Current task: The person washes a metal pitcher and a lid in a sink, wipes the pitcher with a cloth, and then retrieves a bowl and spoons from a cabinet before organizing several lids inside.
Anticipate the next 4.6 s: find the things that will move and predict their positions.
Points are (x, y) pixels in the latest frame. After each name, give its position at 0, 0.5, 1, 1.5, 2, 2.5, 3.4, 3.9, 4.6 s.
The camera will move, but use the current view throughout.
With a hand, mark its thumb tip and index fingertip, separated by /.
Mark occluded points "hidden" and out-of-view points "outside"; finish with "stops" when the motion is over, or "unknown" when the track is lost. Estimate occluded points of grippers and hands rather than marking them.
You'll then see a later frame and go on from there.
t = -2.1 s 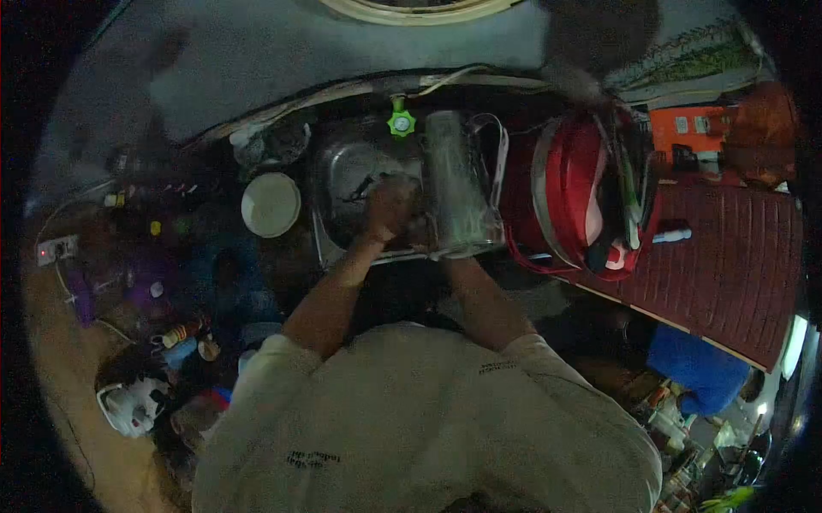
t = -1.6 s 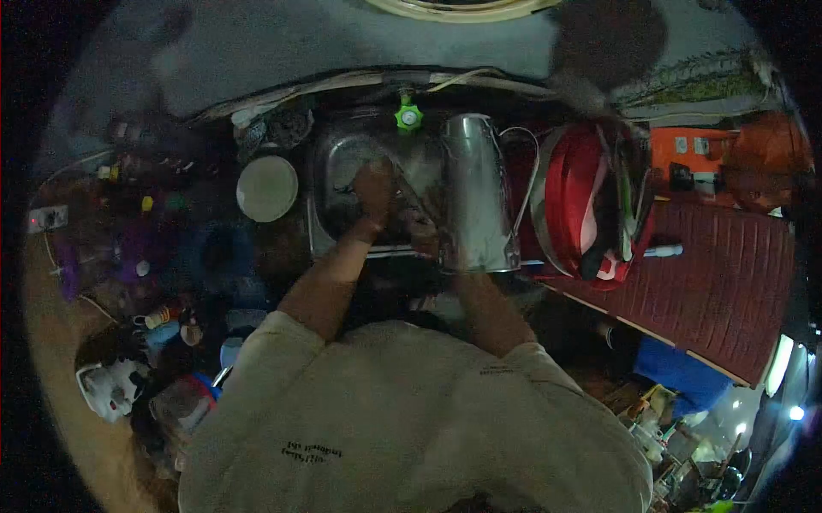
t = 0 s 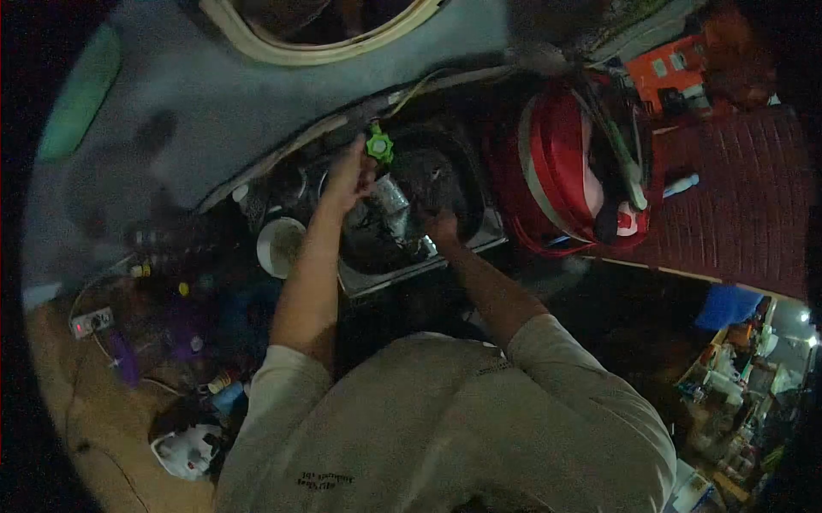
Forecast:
stainless steel pitcher: (397, 214) (411, 215) (414, 205) (416, 206) (419, 207) (416, 213) (392, 230) (393, 224) (405, 222)
left hand: (373, 148)/(373, 173) (404, 178)/(404, 174) (404, 182)/(393, 178) (400, 178)/(399, 178) (432, 201)/(430, 195) (430, 213)/(430, 206) (364, 243)/(366, 228) (386, 211)/(384, 212) (386, 204)/(381, 205)
right hand: (420, 213)/(425, 212) (417, 207)/(424, 202) (425, 213)/(435, 209) (446, 215)/(449, 201) (462, 212)/(459, 205) (445, 197)/(449, 194) (384, 189)/(393, 182) (394, 179)/(400, 179) (416, 191)/(413, 188)

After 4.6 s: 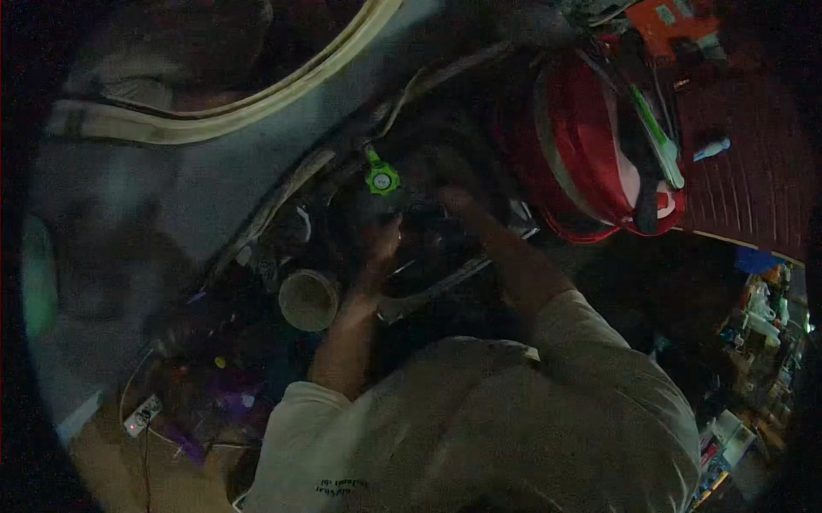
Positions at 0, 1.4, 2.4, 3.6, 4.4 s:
stainless steel pitcher: (425, 232) (435, 220) (451, 224) (418, 215) (422, 226)
left hand: (401, 221)/(395, 221) (446, 218)/(446, 213) (408, 225)/(405, 218) (370, 193)/(368, 186) (392, 225)/(383, 215)
right hand: (428, 196)/(424, 192) (458, 202)/(461, 209) (421, 230)/(433, 221) (474, 185)/(472, 180) (398, 199)/(390, 190)

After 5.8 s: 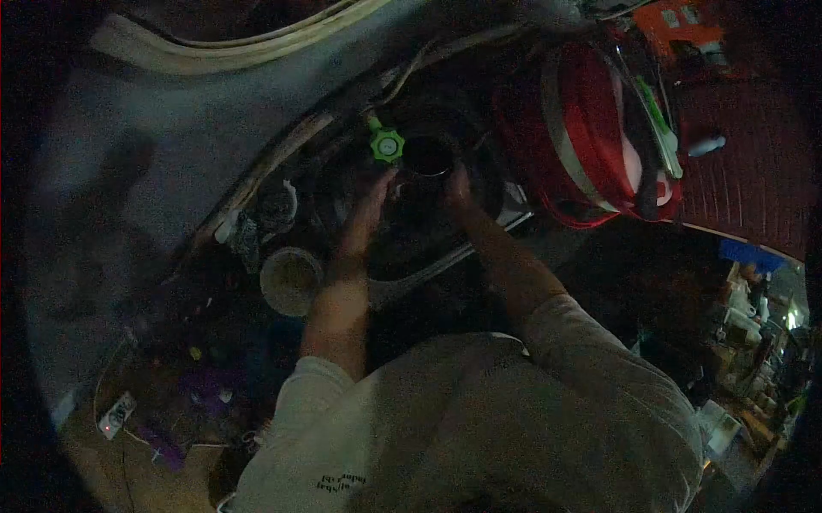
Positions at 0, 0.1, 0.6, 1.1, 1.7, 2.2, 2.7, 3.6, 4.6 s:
stainless steel pitcher: (421, 183) (421, 178) (398, 197) (394, 225) (404, 216) (396, 197) (395, 192) (422, 183) (408, 189)
left hand: (397, 167)/(397, 174) (396, 158)/(394, 162) (391, 221)/(386, 214) (453, 205)/(427, 198) (446, 198)/(423, 192) (392, 186)/(387, 196) (369, 186)/(369, 189) (396, 165)/(387, 161) (420, 129)/(384, 124)
right hand: (456, 148)/(444, 151) (463, 145)/(447, 150) (414, 165)/(421, 164) (431, 197)/(410, 203) (447, 189)/(422, 189) (413, 185)/(404, 176) (448, 170)/(454, 167) (447, 206)/(451, 198) (425, 191)/(427, 186)

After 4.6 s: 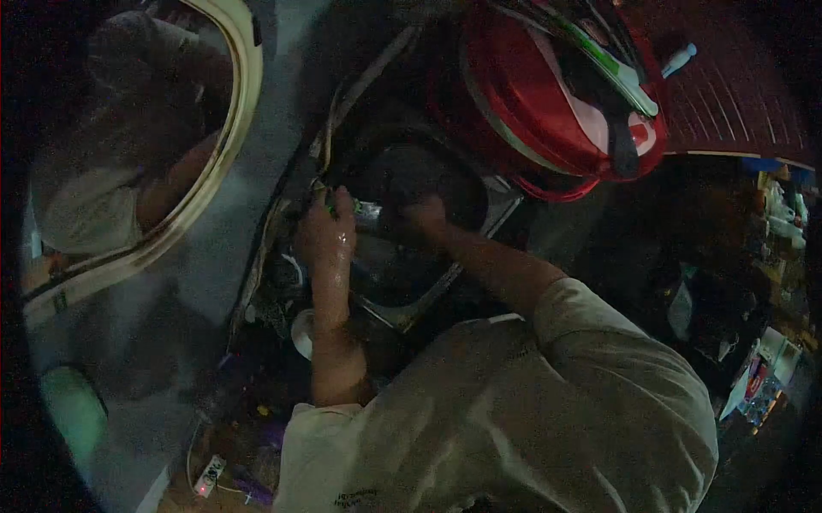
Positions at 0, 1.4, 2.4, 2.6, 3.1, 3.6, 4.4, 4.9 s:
stainless steel pitcher: (385, 221) (400, 219) (416, 228) (413, 223) (458, 243) (459, 247) (387, 247) (396, 228)
green faucet knob: (333, 206) (335, 193) hidden hidden (317, 224) stops
left hand: (342, 189)/(319, 192) (341, 188)/(316, 186) (337, 201)/(305, 185) (340, 210)/(303, 184) (363, 262)/(335, 244) (373, 257)/(347, 239) (303, 275)/(307, 256) (327, 320)/(333, 338)
right hand: (401, 217)/(403, 210) (431, 216)/(427, 204) (438, 217)/(440, 203) (442, 218)/(446, 204) (455, 252)/(466, 241) (452, 262)/(459, 239) (456, 226)/(437, 217) (425, 193)/(418, 182)

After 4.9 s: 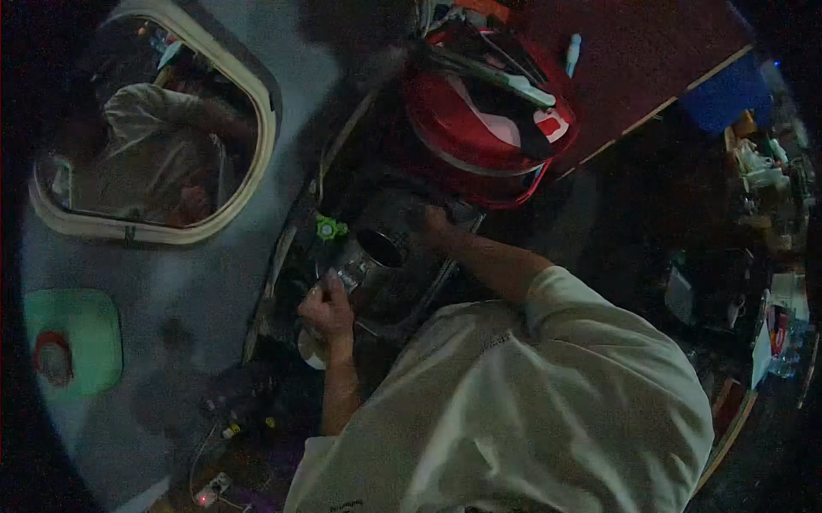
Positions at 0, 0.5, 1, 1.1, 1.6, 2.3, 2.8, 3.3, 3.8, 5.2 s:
stainless steel pitcher: (385, 233) (350, 275) (352, 281) (351, 280) (346, 282) (349, 274) (375, 253) (386, 266) (388, 280) (384, 271)
left hand: (329, 271)/(335, 295) (351, 259)/(348, 285) (366, 253)/(357, 280) (368, 252)/(357, 279) (384, 238)/(361, 255) (405, 227)/(379, 252) (337, 270)/(350, 285) (330, 215)/(306, 226) (320, 219)/(330, 230) (319, 220)/(330, 229)
right hand: (411, 218)/(406, 211) (390, 221)/(382, 227) (384, 227)/(380, 234) (387, 224)/(381, 230) (390, 242)/(387, 245) (397, 240)/(395, 241) (408, 218)/(395, 222) (391, 215)/(392, 211) (364, 238)/(369, 233) (371, 239)/(369, 228)

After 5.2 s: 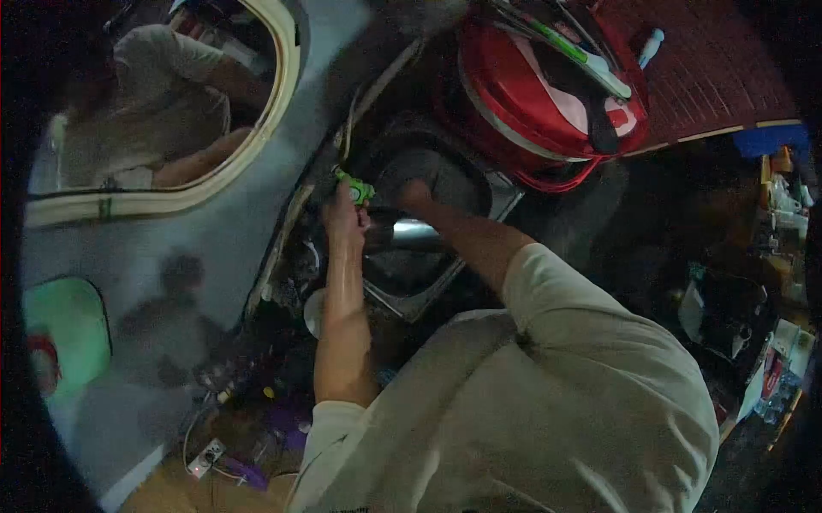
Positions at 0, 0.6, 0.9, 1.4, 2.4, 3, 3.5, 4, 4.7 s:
stainless steel pitcher: (403, 235) (419, 202) (420, 204) (442, 210) (441, 210) (445, 214) (453, 372) (507, 456) (520, 473)
left hand: (343, 179)/(355, 190) (348, 177)/(351, 192) (349, 178)/(339, 188) (351, 216)/(348, 214) (395, 224)/(409, 220) (397, 242)/(405, 229) (449, 392)/(446, 376) (516, 467)/(522, 460) (532, 476)/(529, 472)
right hand: (393, 198)/(392, 187) (425, 177)/(425, 173) (432, 182)/(434, 176) (417, 200)/(431, 197) (383, 267)/(386, 259) (420, 306)/(419, 294) (436, 337)/(465, 324) (464, 440)/(464, 432) (464, 420)/(458, 416)

